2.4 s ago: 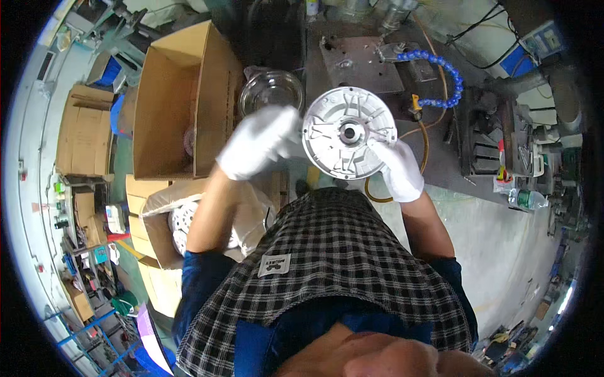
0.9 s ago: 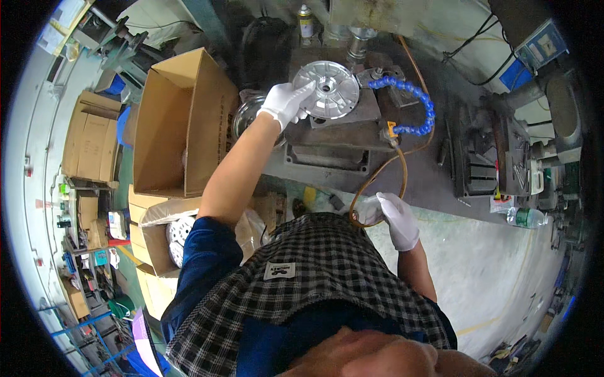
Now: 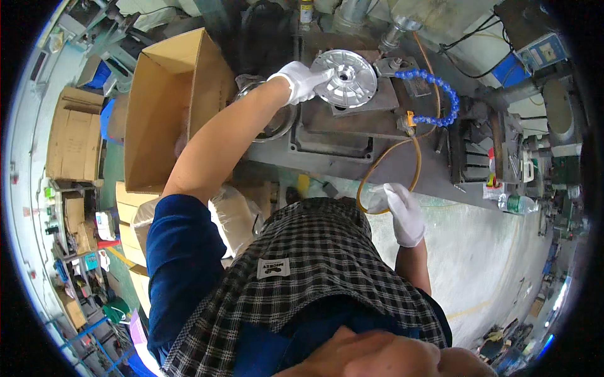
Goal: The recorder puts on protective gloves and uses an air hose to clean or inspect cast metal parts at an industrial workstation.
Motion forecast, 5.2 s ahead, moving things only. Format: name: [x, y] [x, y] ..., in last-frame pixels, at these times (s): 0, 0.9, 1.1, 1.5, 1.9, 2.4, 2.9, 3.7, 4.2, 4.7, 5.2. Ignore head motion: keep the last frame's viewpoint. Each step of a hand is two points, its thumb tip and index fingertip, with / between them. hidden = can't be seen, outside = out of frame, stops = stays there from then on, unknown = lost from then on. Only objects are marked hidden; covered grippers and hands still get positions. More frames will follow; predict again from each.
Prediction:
round cast aluminum disc: [343, 78] [345, 78] [344, 79] [341, 78] [339, 78] [342, 77] [343, 76] [163, 116] hidden hidden hidden
left hand: [336, 73]/[313, 95] [338, 73]/[311, 95] [337, 72]/[311, 93] [331, 71]/[311, 94] [327, 72]/[307, 93] [331, 73]/[310, 94] [329, 67]/[318, 86] [151, 118]/[156, 129] [93, 125]/[102, 107] [229, 139]/[235, 117] [320, 217]/[310, 203]
right hand: [389, 192]/[376, 189] [376, 191]/[362, 189] [374, 192]/[362, 190] [390, 186]/[379, 185] [394, 190]/[382, 189] [406, 206]/[393, 199] [476, 276]/[495, 227] [334, 303]/[299, 287] [284, 292]/[286, 279] [378, 311]/[376, 284] [409, 311]/[421, 296]

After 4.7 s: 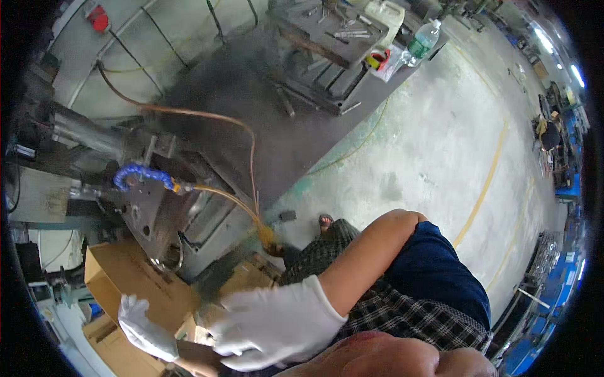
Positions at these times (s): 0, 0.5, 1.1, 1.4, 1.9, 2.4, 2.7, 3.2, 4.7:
red air blow gun with hose: hidden hidden hidden hidden hidden [297, 211] [336, 207] [485, 284] [419, 166]
left hand: [121, 317]/[123, 297] [199, 310]/[201, 299] [308, 266]/[302, 269] [295, 257]/[304, 261] [274, 276]/[289, 268] [271, 258]/[286, 252] [284, 258]/[296, 261] [286, 267]/[285, 266] [279, 295]/[274, 289]
right hand: [252, 364]/[230, 346] [290, 350]/[280, 336] [339, 238]/[343, 240] [322, 209]/[322, 207] [280, 183]/[280, 179] [310, 210]/[304, 204] [354, 205]/[339, 191] [442, 206]/[422, 208] [430, 181]/[408, 184]

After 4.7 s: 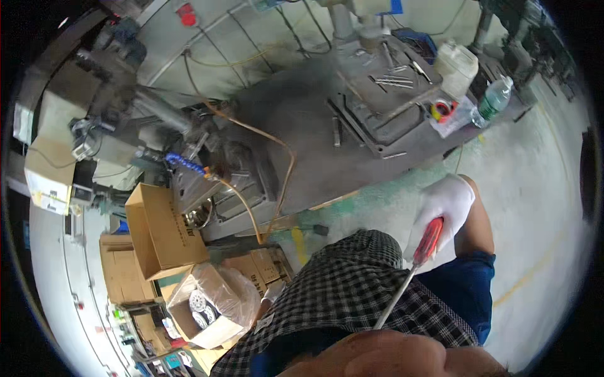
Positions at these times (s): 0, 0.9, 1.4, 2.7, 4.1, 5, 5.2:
round cast aluminum disc: hidden hidden hidden [189, 289] [206, 169] [209, 165] [212, 166]
red air blow gun with hose: [428, 241] [366, 85] [315, 125] stops
left hand: [284, 290]/[284, 283] [300, 306]/[298, 297] [211, 303]/[213, 294] [173, 300]/[177, 295] [194, 169]/[203, 179] [198, 165]/[202, 179] [200, 165]/[204, 178]
right hand: [430, 259]/[410, 252] [384, 77]/[397, 70] [353, 118]/[368, 119] [226, 248]/[220, 238] [283, 235]/[293, 235] [291, 234]/[300, 229] [291, 236]/[299, 229]

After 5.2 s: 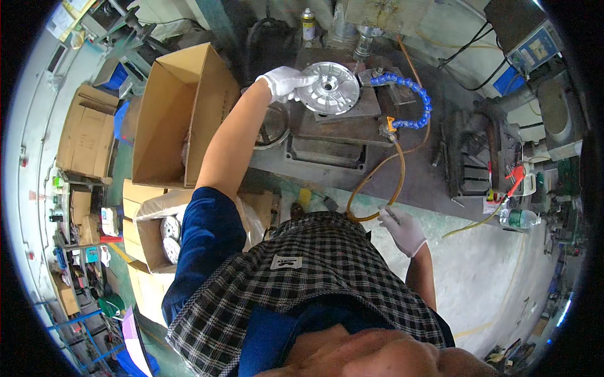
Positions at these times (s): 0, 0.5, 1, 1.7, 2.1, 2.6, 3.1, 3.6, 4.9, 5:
round cast aluminum disc: [329, 89] [335, 89] [335, 90] [341, 89] stops
right hand: [383, 215]/[382, 209] [382, 216]/[384, 208] [385, 220]/[387, 209] [356, 224]/[361, 214] [354, 223]/[357, 211] [360, 228]/[363, 218] [372, 224]/[375, 213] [380, 225]/[384, 214] stops

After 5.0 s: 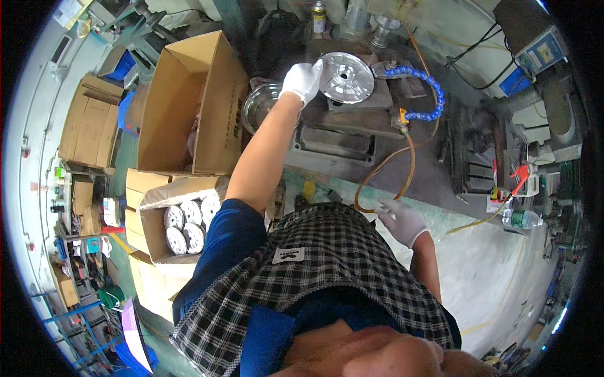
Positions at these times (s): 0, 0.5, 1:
round cast aluminum disc: [344, 77] [333, 80] [191, 107]
left hand: [322, 61]/[314, 76] [312, 61]/[302, 78] [176, 105]/[174, 116]

